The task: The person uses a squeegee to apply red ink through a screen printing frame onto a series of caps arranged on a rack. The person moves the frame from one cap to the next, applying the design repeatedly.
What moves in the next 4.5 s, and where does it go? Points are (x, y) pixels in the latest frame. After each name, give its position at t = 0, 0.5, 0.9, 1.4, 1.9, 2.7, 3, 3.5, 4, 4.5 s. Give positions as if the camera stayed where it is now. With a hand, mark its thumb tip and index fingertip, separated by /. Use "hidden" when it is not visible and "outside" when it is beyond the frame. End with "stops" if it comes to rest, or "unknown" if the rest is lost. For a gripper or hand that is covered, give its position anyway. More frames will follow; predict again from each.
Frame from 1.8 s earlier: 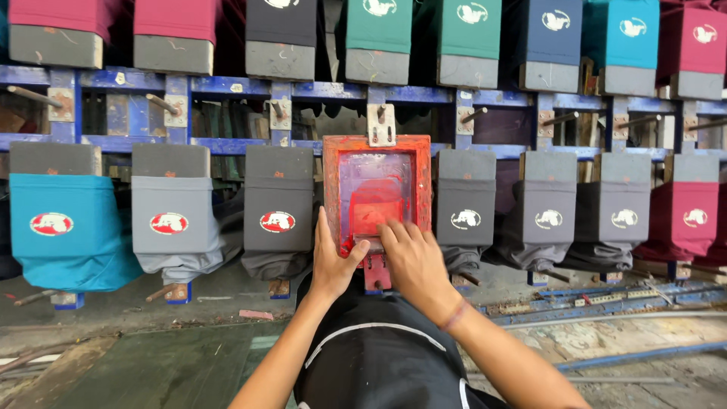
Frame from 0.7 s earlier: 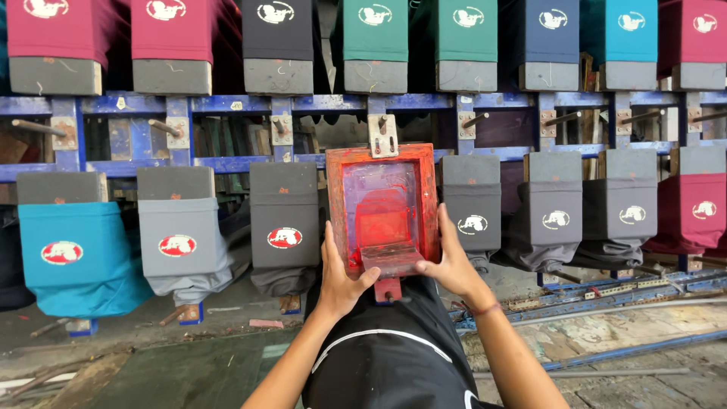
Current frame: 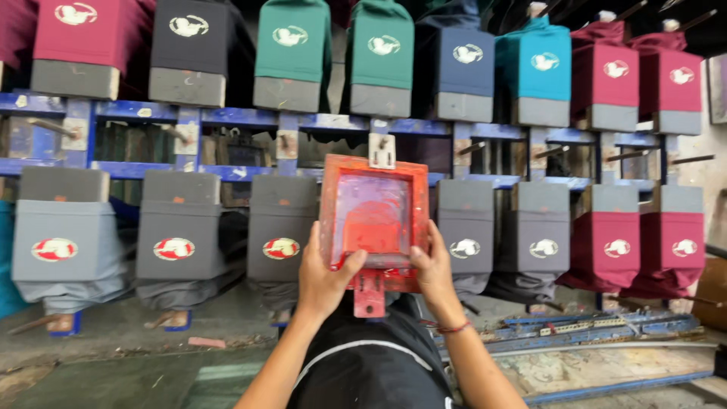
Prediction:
red wooden screen printing frame: (375, 223) (379, 231) (377, 227) (377, 222) (378, 224) (378, 229) (392, 235) (472, 221) (483, 222) (478, 227)
small ink-stained squeegee: (382, 260) (382, 280) (387, 271) (383, 267) (377, 244) (385, 275) (398, 288) (478, 256) (492, 256) (485, 270)
left hand: (367, 259)/(318, 223) (371, 282)/(321, 238) (374, 280)/(322, 238) (373, 276)/(320, 227) (371, 281)/(324, 233) (372, 290)/(321, 232) (391, 294)/(332, 236) (484, 257)/(419, 223) (497, 257)/(428, 229) (483, 275)/(419, 234)
right hand: (415, 248)/(430, 222) (410, 274)/(431, 224) (421, 270)/(430, 219) (419, 272)/(436, 219) (389, 254)/(376, 246) (389, 302)/(429, 223) (426, 292)/(453, 225) (506, 246)/(516, 215) (518, 251)/(521, 213) (519, 269)/(525, 218)

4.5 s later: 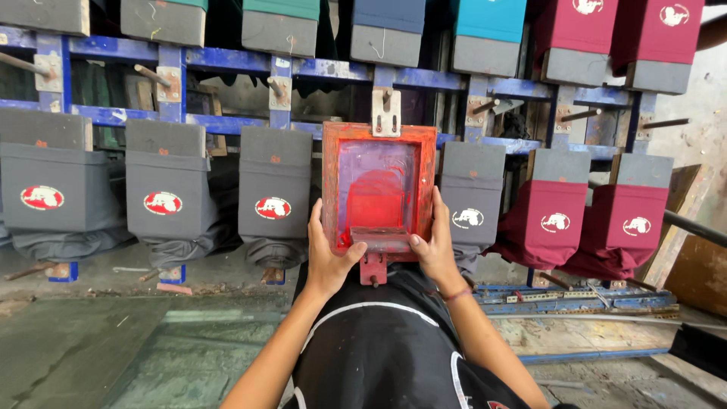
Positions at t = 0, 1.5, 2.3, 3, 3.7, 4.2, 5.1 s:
red wooden screen printing frame: (378, 192) (379, 195) (485, 202) (482, 199) (478, 203) (540, 217) (579, 206)
small ink-stained squeegee: (381, 240) (383, 247) (486, 249) (479, 217) (481, 252) (543, 269) (580, 249)
left hand: (367, 246)/(318, 197) (375, 262)/(322, 205) (489, 250)/(424, 204) (477, 258)/(416, 207) (477, 269)/(410, 207) (541, 276)/(467, 217) (579, 258)/(508, 210)
right hand: (415, 241)/(442, 185) (405, 256)/(439, 198) (519, 237)/(530, 196) (495, 228)/(480, 222) (495, 270)/(492, 233) (595, 280)/(583, 221) (611, 251)/(627, 204)

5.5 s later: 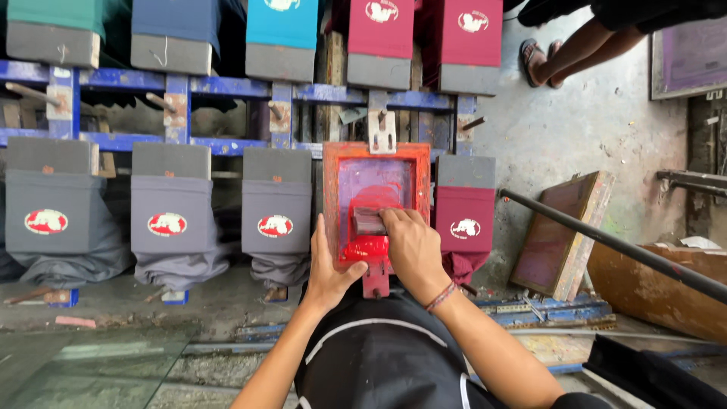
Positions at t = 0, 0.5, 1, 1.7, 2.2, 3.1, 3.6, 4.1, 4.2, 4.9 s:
red wooden screen printing frame: (376, 206) (375, 208) (376, 207) (471, 207) (475, 213) (475, 210) (469, 215) (557, 198) (573, 194) (604, 56)
small ink-stained squeegee: (376, 220) (375, 248) (383, 254) (475, 245) (480, 257) (473, 241) (476, 260) (568, 250) (588, 245) (639, 95)
left hand: (368, 268)/(318, 217) (367, 273)/(319, 213) (370, 277)/(319, 216) (476, 254)/(413, 213) (474, 269)/(412, 218) (474, 270)/(415, 217) (469, 268)/(412, 221) (566, 256)/(484, 205) (588, 247)/(503, 201) (647, 102)/(530, 115)
right hand: (398, 236)/(385, 235) (396, 248)/(382, 240) (400, 270)/(433, 209) (501, 240)/(515, 204) (509, 259)/(524, 207) (493, 243)/(474, 230) (494, 266)/(521, 212) (619, 254)/(597, 200) (635, 244)/(611, 193) (693, 61)/(631, 17)

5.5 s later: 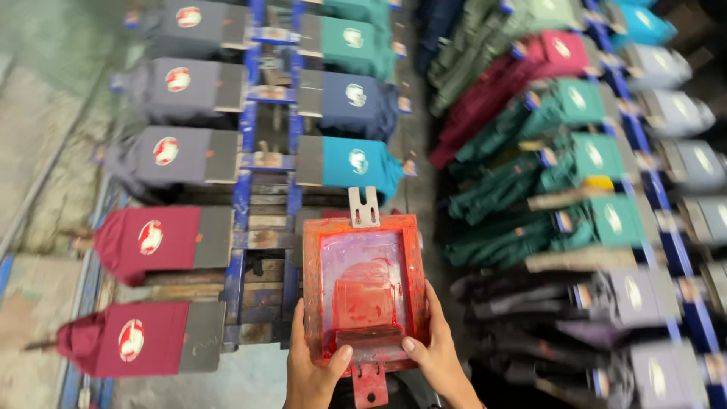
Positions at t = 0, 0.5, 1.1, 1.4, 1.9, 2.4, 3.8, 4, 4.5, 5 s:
red wooden screen printing frame: (365, 295) (365, 320) (348, 352) (354, 345) (352, 347) (346, 339) (368, 256) (357, 241) (353, 239) (349, 241)
small ink-stained squeegee: (370, 343) (407, 330) (382, 344) (398, 337) (398, 337) (357, 339) (402, 254) (384, 233) stops
left hand: (348, 347)/(300, 303) (396, 352)/(345, 379) (377, 373)/outside (399, 360)/(357, 403) (402, 352)/(356, 399) (393, 359)/(353, 395) (401, 269)/(357, 315) (383, 246)/(352, 296) (394, 243)/(354, 293) (388, 247)/(351, 294)
right hand: (405, 342)/(423, 280) (408, 300)/(376, 254) (371, 325)/(338, 292) (399, 318)/(345, 284) (400, 318)/(341, 285) (373, 321)/(363, 336) (399, 235)/(358, 204) (378, 215)/(341, 191) (392, 209)/(341, 187) (413, 236)/(342, 200)

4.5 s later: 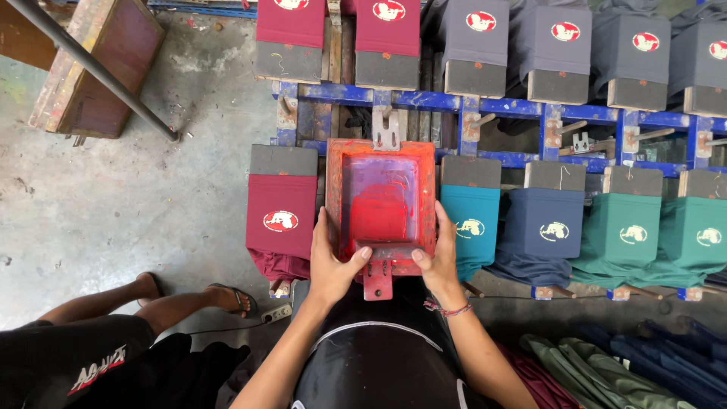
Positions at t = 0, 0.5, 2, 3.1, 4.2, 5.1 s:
red wooden screen printing frame: (381, 207) (378, 203) (414, 210) (483, 208) (483, 210) (585, 209)
small ink-stained squeegee: (385, 250) (386, 247) (422, 263) (486, 251) (490, 257) (588, 246)
left hand: (372, 251)/(322, 207) (369, 245)/(320, 204) (403, 263)/(343, 209) (481, 253)/(420, 211) (485, 268)/(419, 210) (599, 248)/(524, 213)
right hand: (414, 253)/(442, 200) (379, 272)/(426, 194) (459, 270)/(470, 207) (483, 270)/(488, 222) (507, 274)/(534, 217) (619, 240)/(617, 207)

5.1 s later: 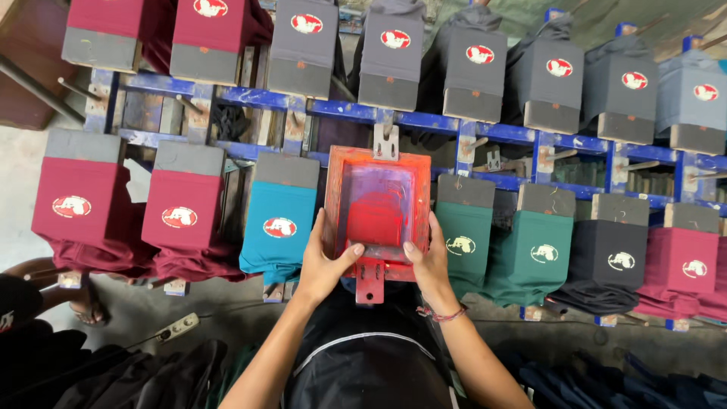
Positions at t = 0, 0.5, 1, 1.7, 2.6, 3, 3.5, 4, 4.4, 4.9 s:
red wooden screen printing frame: (377, 212) (377, 218) (375, 217) (374, 217) (474, 230) (471, 230) (474, 227) (472, 229) (494, 238) (567, 234)
small ink-stained squeegee: (378, 251) (375, 260) (374, 262) (377, 265) (477, 273) (469, 270) (468, 261) (477, 277) (502, 289) (571, 265)
left hand: (367, 250)/(324, 215) (364, 262)/(321, 217) (361, 268)/(322, 215) (364, 275)/(321, 215) (467, 268)/(414, 227) (465, 275)/(414, 228) (466, 277)/(417, 225) (471, 283)/(414, 225) (499, 293)/(433, 231) (580, 264)/(507, 233)
right hand: (401, 245)/(427, 215) (364, 286)/(392, 222) (390, 268)/(375, 252) (390, 272)/(430, 222) (505, 266)/(518, 227) (465, 297)/(484, 241) (488, 270)/(470, 262) (477, 302)/(486, 241) (528, 299)/(543, 234) (598, 262)/(601, 231)

